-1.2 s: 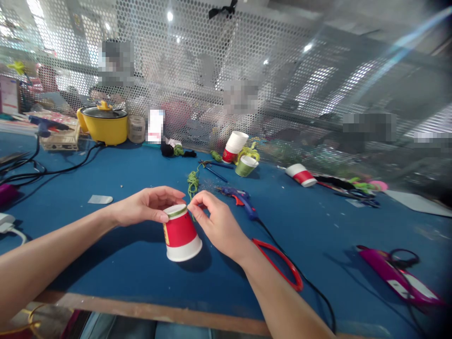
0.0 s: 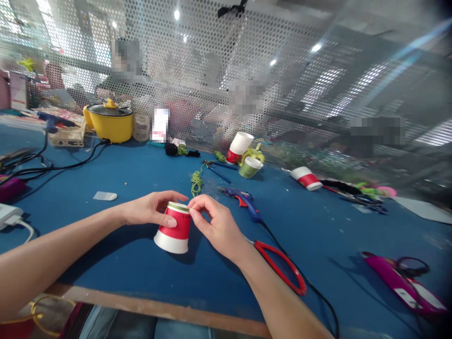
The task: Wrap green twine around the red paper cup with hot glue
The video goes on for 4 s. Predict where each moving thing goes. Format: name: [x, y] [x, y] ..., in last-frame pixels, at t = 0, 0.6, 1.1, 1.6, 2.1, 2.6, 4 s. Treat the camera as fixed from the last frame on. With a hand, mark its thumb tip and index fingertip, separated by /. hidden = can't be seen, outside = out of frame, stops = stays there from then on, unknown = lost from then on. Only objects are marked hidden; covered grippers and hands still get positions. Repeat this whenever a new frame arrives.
red and white paper cup: [174, 228] [177, 226] [177, 226] [174, 229] [173, 230] [182, 220] [172, 215]
green twine: [196, 188] [196, 188] [196, 188] [197, 186] [197, 186] [198, 189] [198, 178]
left hand: [178, 225]/[190, 203] [179, 227]/[190, 194] [179, 225]/[190, 191] [179, 218]/[188, 191] [179, 217]/[188, 193] [180, 216]/[187, 192] [170, 202]/[178, 184]
right hand: [193, 209]/[193, 214] [192, 211]/[194, 219] [192, 210]/[193, 217] [190, 215]/[191, 225] [187, 215]/[190, 224] [209, 205]/[219, 207] [211, 167]/[210, 169]

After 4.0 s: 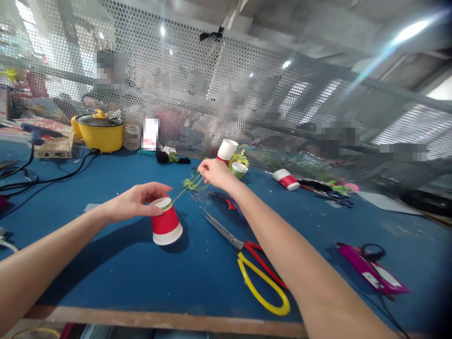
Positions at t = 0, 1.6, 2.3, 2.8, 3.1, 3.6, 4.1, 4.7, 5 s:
red and white paper cup: [166, 222] [169, 226] [168, 227] [168, 228] [168, 228] [168, 226] [173, 222] [175, 217] [176, 217]
green twine: [189, 185] [182, 180] [182, 180] [184, 177] [185, 175] [187, 182] stops
blue hot glue gun: [226, 199] hidden hidden hidden hidden [225, 198] [230, 201] [219, 212] [215, 219]
left hand: [164, 210]/[171, 191] [169, 217]/[177, 199] [169, 218]/[178, 199] [168, 219]/[177, 200] [168, 219]/[177, 201] [168, 213]/[174, 196] [169, 213]/[174, 196] [168, 211]/[173, 192] [169, 211]/[173, 192]
right hand: [200, 174]/[200, 175] [195, 167]/[196, 163] [189, 162]/[190, 161] unknown

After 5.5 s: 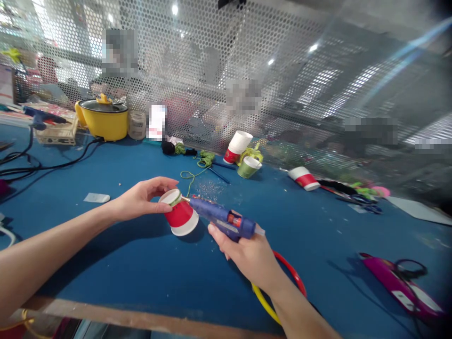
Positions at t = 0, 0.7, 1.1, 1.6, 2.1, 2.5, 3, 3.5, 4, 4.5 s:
blue hot glue gun: [225, 219] [222, 222] [218, 226] [221, 223] [221, 224] [223, 224] [225, 218] [224, 217] [218, 226] [218, 225]
right hand: [209, 227]/[211, 231] [207, 231]/[211, 234] [206, 232]/[210, 234] [206, 230]/[210, 232] [207, 230]/[209, 233] [209, 230]/[209, 235] [211, 224]/[215, 239] [210, 225]/[213, 237] [205, 232]/[208, 233] [205, 230]/[208, 232]

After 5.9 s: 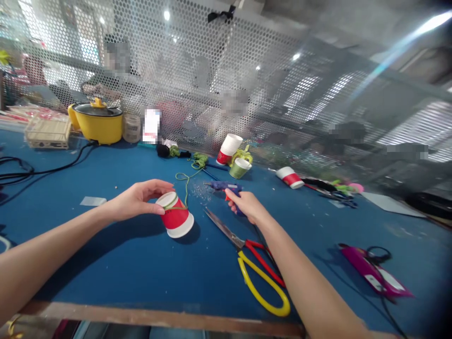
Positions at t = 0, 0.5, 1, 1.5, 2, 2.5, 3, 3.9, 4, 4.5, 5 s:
red and white paper cup: [175, 216] [173, 215] [176, 216] [176, 216] [176, 216] [176, 216] [175, 217] [173, 225] [175, 224] [177, 228] [178, 229]
left hand: [165, 212]/[173, 189] [166, 212]/[173, 190] [167, 213]/[176, 193] [168, 213]/[176, 193] [168, 212]/[177, 193] [167, 212]/[176, 193] [166, 209]/[176, 192] [167, 225]/[181, 200] [168, 225]/[182, 200] [171, 229]/[182, 203] [175, 223]/[182, 205]
right hand: [224, 190]/[229, 200] [180, 214]/[183, 209] [186, 204]/[185, 211] [187, 199]/[188, 209] [184, 195]/[187, 205] [183, 196]/[185, 204] [181, 195]/[182, 201] [183, 200]/[184, 207] [184, 200]/[186, 208] [182, 203]/[183, 211] [182, 205]/[182, 213]

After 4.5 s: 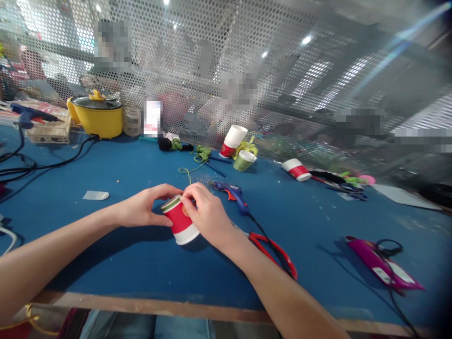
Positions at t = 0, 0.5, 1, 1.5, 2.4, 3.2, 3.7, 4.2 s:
red and white paper cup: [180, 221] [181, 222] [179, 223] [178, 226] [184, 233] [187, 218] [188, 213] [186, 213]
green twine: [189, 172] [190, 171] [191, 172] [190, 173] [175, 178] [188, 186] [189, 184] [190, 181]
blue hot glue gun: [234, 193] [234, 193] [234, 193] [234, 193] hidden hidden [236, 185] [227, 209]
left hand: [174, 222]/[185, 196] [177, 216]/[185, 199] [175, 210]/[184, 202] [172, 209]/[182, 203] [178, 220]/[189, 201] [177, 212]/[179, 166] [175, 209]/[175, 164] [176, 207]/[170, 161]
right hand: [185, 196]/[186, 205] [185, 198]/[185, 206] [183, 200]/[182, 207] [182, 203]/[179, 209] [165, 153]/[165, 156] unknown

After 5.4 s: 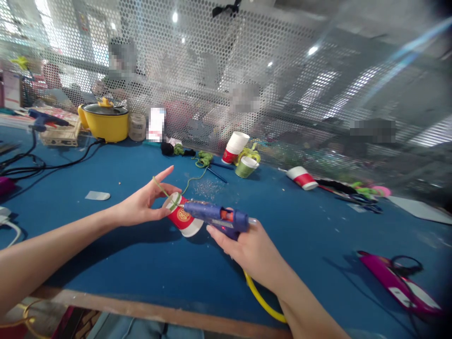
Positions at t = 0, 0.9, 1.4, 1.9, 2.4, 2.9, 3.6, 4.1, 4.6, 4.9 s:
green twine: [188, 184] [189, 183] [189, 184] [189, 183] [188, 183] [188, 183] [188, 183] [166, 191] [187, 183] [188, 183]
blue hot glue gun: [220, 218] [218, 220] [222, 211] [221, 217] [222, 213] [218, 207] [238, 185] [241, 199] stops
right hand: [210, 225]/[204, 223] [210, 228]/[210, 231] [213, 220]/[207, 217] [210, 225]/[208, 227] [211, 223]/[206, 222] [209, 216]/[204, 217] [231, 186]/[235, 199] [179, 197]/[182, 191] [183, 188]/[188, 194] [182, 187]/[187, 195]

